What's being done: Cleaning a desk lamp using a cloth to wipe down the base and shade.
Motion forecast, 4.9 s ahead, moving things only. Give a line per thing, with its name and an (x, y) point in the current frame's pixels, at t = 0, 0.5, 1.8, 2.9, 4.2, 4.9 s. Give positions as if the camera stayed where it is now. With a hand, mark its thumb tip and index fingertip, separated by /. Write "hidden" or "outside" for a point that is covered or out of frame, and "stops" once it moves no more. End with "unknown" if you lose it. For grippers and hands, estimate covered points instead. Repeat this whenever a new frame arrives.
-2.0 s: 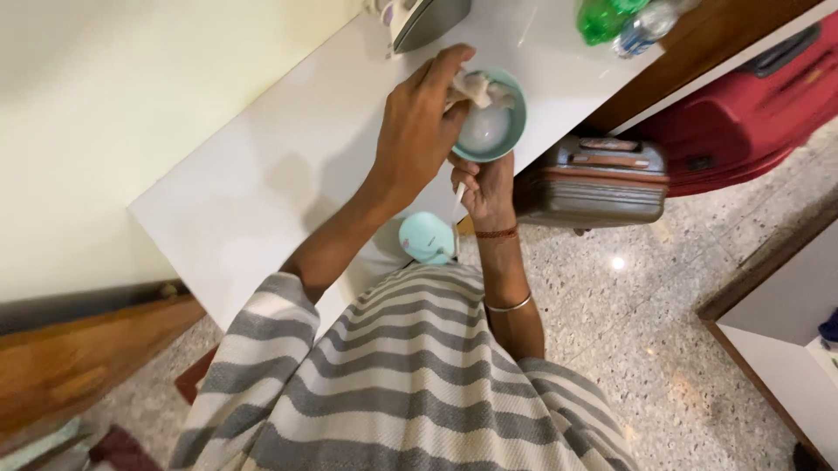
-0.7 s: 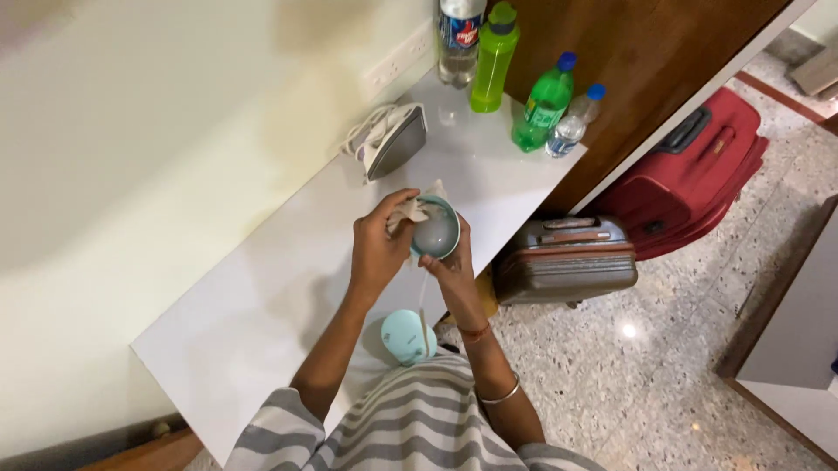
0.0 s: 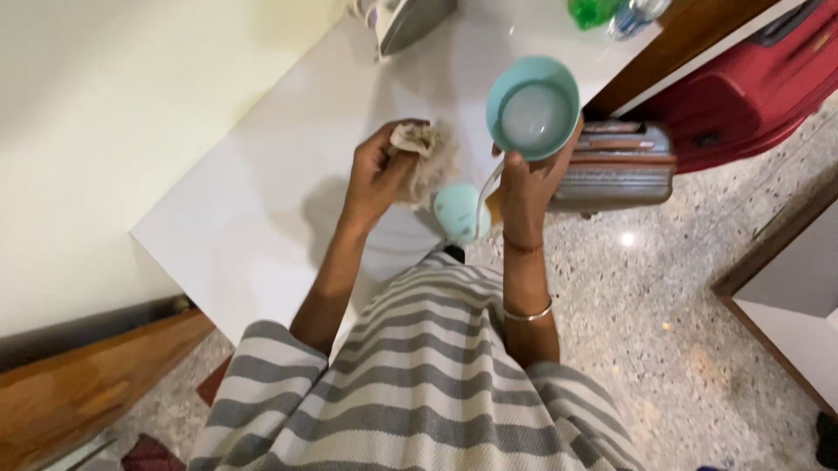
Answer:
mint green gooseneck desk lamp: (533, 114) (544, 78) (559, 192) (502, 222) (487, 219) (477, 216)
off-white cleaning cloth: (424, 157) (399, 171) (494, 150) (501, 169) (473, 190) (453, 215)
left hand: (411, 156)/(423, 125) (388, 171)/(397, 145) (479, 163)/(497, 122) (492, 218)/(504, 152) (466, 206)/(481, 185) (438, 224)/(448, 205)
right hand: (516, 151)/(564, 96) (521, 117)/(567, 68) (516, 223)/(523, 196) (483, 243)/(508, 181) (463, 233)/(490, 181) (454, 216)/(493, 184)

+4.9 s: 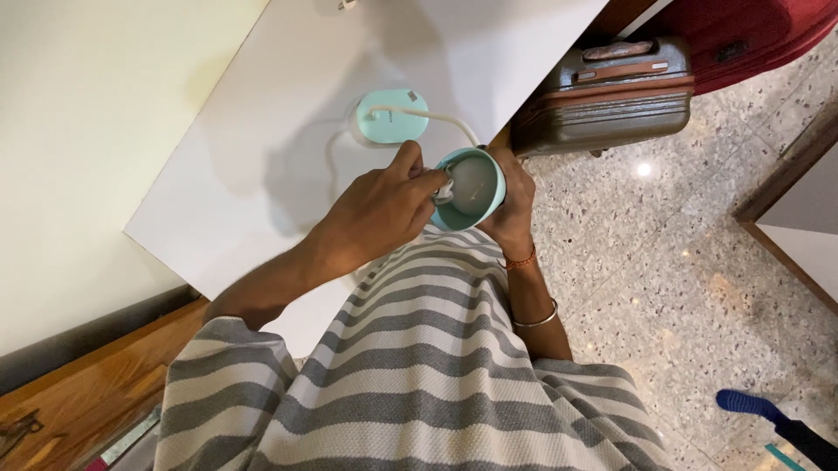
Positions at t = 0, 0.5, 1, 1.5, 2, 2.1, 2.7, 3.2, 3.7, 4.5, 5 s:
mint green gooseneck desk lamp: (471, 190) (473, 194) (475, 191) (462, 203) (468, 207) (466, 207) (470, 200) (474, 197) (468, 193) (486, 193) (475, 199)
off-white cleaning cloth: (444, 190) (446, 228) (414, 181) (432, 210) (445, 237) (443, 239) (379, 201) (441, 208) (431, 196) (436, 228) (421, 169)
left hand: (427, 200)/(438, 179) (434, 231)/(446, 217) (400, 199)/(417, 163) (419, 220)/(429, 207) (429, 247)/(445, 234) (432, 251)/(448, 237) (382, 215)/(381, 179) (440, 231)/(435, 193) (466, 239)/(461, 208) (416, 205)/(429, 186) (416, 172)/(413, 150)
right hand: (447, 189)/(487, 154) (452, 197)/(475, 165) (455, 193)/(479, 157) (451, 196)/(470, 167) (457, 198)/(473, 171) (458, 195)/(473, 171) (462, 189)/(477, 164) (453, 192)/(478, 166) (454, 189)/(474, 162) (465, 190)/(483, 163) (465, 191)/(484, 160)

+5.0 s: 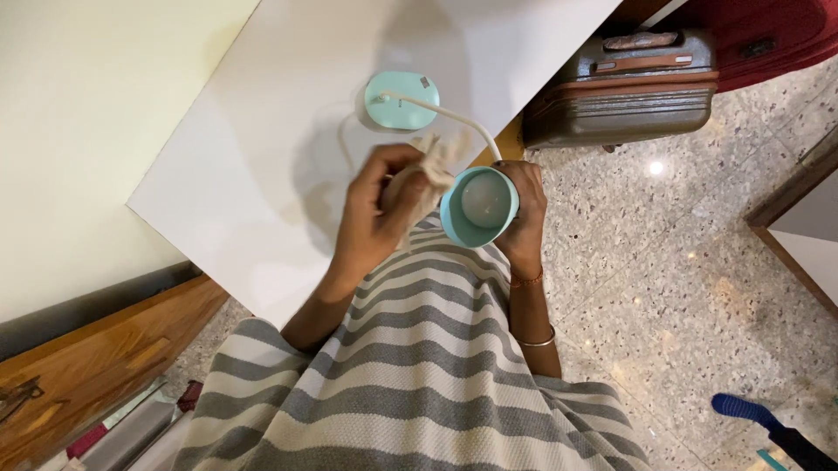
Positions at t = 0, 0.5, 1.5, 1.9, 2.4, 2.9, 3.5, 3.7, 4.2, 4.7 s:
mint green gooseneck desk lamp: (482, 205) (481, 213) (476, 215) (476, 223) (463, 229) (455, 247) (465, 245) (461, 252) (456, 261) (457, 257)
off-white cleaning cloth: (428, 175) (465, 193) (422, 206) (459, 249) (439, 235) (438, 266) (453, 256) (450, 254) (442, 232) (436, 228)
left hand: (423, 179)/(421, 156) (446, 203)/(462, 177) (455, 255)/(461, 239) (448, 248)/(463, 243) (438, 254)/(452, 250) (430, 262)/(441, 259) (446, 256)/(454, 241) (443, 249)/(450, 236) (429, 228)/(433, 214) (421, 243)/(433, 217)
right hand: (472, 197)/(494, 168) (472, 201)/(486, 175) (473, 200)/(486, 177) (463, 208)/(479, 184) (447, 224)/(465, 197) (440, 234)/(462, 213) (453, 234)/(470, 218) (446, 240)/(465, 221) (444, 248)/(473, 224) (444, 235)/(468, 218)

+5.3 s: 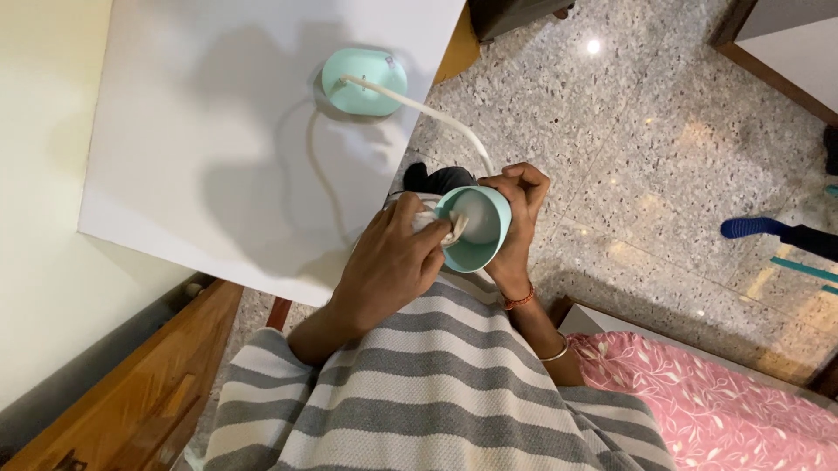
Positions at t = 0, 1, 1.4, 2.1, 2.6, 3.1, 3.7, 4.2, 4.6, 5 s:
mint green gooseneck desk lamp: (477, 225) (501, 215) (494, 219) (490, 214) (485, 212) (474, 217) (474, 215) (480, 228) (512, 258) (498, 255)
off-white cleaning cloth: (443, 225) (485, 212) (453, 177) (475, 235) (496, 190) (456, 198) (333, 141) (358, 159) (373, 157) (378, 160)
left hand: (439, 249)/(446, 222) (487, 236)/(507, 216) (471, 209)/(489, 185) (475, 267)/(476, 237) (492, 214)/(502, 195) (467, 209)/(474, 188) (324, 106)/(319, 95) (339, 114)/(340, 110) (363, 105)/(360, 103) (363, 120)/(361, 105)
right hand: (458, 212)/(484, 184) (465, 214)/(492, 177) (472, 210)/(502, 175) (469, 208)/(501, 175) (466, 203)/(494, 168) (465, 219)/(494, 176) (461, 224)/(493, 185) (468, 238)/(504, 194) (505, 263)/(543, 224) (490, 264)/(529, 224)

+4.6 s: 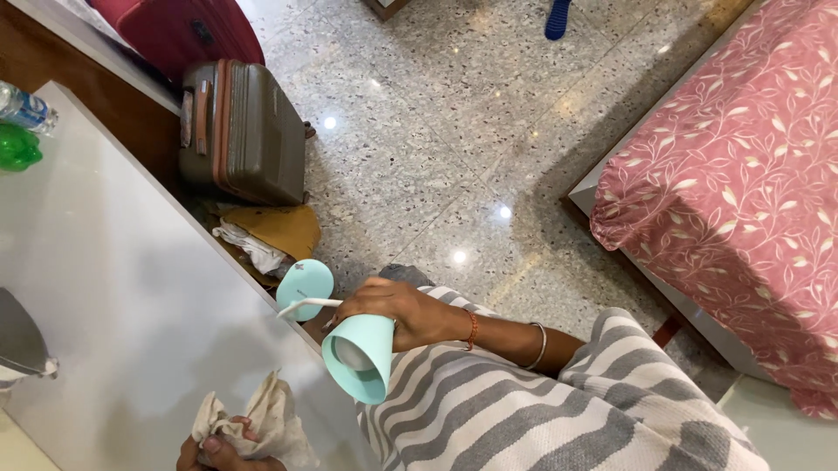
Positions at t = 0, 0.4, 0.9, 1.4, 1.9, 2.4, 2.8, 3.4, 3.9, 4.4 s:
mint green gooseneck desk lamp: (359, 353) (357, 359) (379, 375) (365, 381) (352, 388) (345, 394) (355, 368) (377, 303) (429, 203) (422, 214)
off-white cleaning cloth: (257, 421) (266, 412) (292, 385) (277, 386) (273, 392) (270, 392) (275, 388) (370, 373) (417, 342) (338, 255)
left hand: (198, 433)/(211, 417) (219, 426)/(215, 414) (271, 384)/(247, 372) (287, 372)/(270, 361) (275, 375)/(271, 372) (277, 378)/(273, 374) (281, 369)/(278, 368) (332, 315)/(340, 305) (402, 292)/(410, 281) (344, 274)/(304, 238)
right hand: (366, 356)/(336, 321) (367, 365)/(338, 327) (386, 387)/(355, 337) (384, 403)/(339, 348) (371, 407)/(325, 354) (369, 415)/(319, 362) (370, 393)/(328, 329) (399, 341)/(378, 263) (439, 250)/(403, 240) (461, 232)/(423, 246)

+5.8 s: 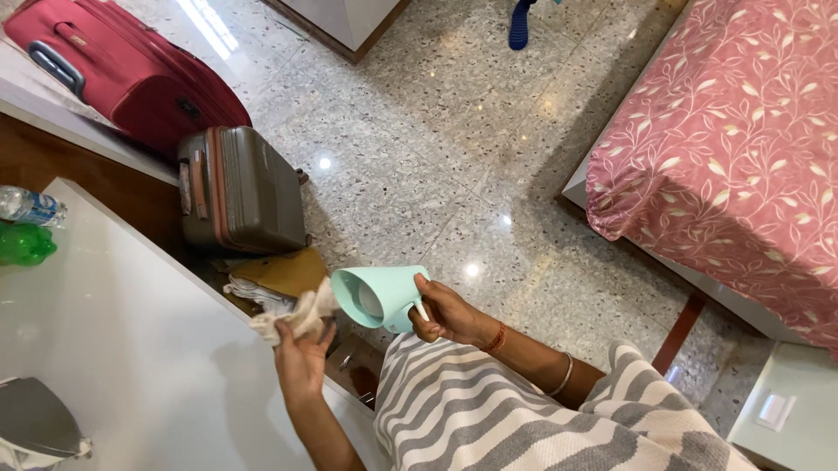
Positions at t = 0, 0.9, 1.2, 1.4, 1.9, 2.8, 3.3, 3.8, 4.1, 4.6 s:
mint green gooseneck desk lamp: (380, 296) (370, 317) (369, 317) (368, 314) (369, 311) (378, 298) (367, 316) (369, 316) (367, 319) (360, 321)
off-white cleaning cloth: (299, 315) (329, 337) (330, 338) (324, 332) (316, 329) (302, 324) (321, 340) (325, 342) (307, 352) (280, 376)
left hand: (278, 323)/(285, 309) (331, 324)/(308, 305) (328, 319)/(317, 306) (324, 323)/(316, 305) (325, 321)/(323, 307) (330, 319)/(320, 309) (337, 316)/(312, 305) (344, 322)/(316, 309) (334, 333)/(314, 319) (306, 356)/(280, 348)
right hand: (423, 272)/(421, 315) (402, 294)/(396, 320) (400, 296)/(388, 313) (400, 295)/(388, 308) (403, 292)/(393, 304) (412, 284)/(396, 288) (401, 298)/(387, 307) (400, 300)/(386, 300) (400, 301)/(387, 304) (395, 302)/(383, 311)

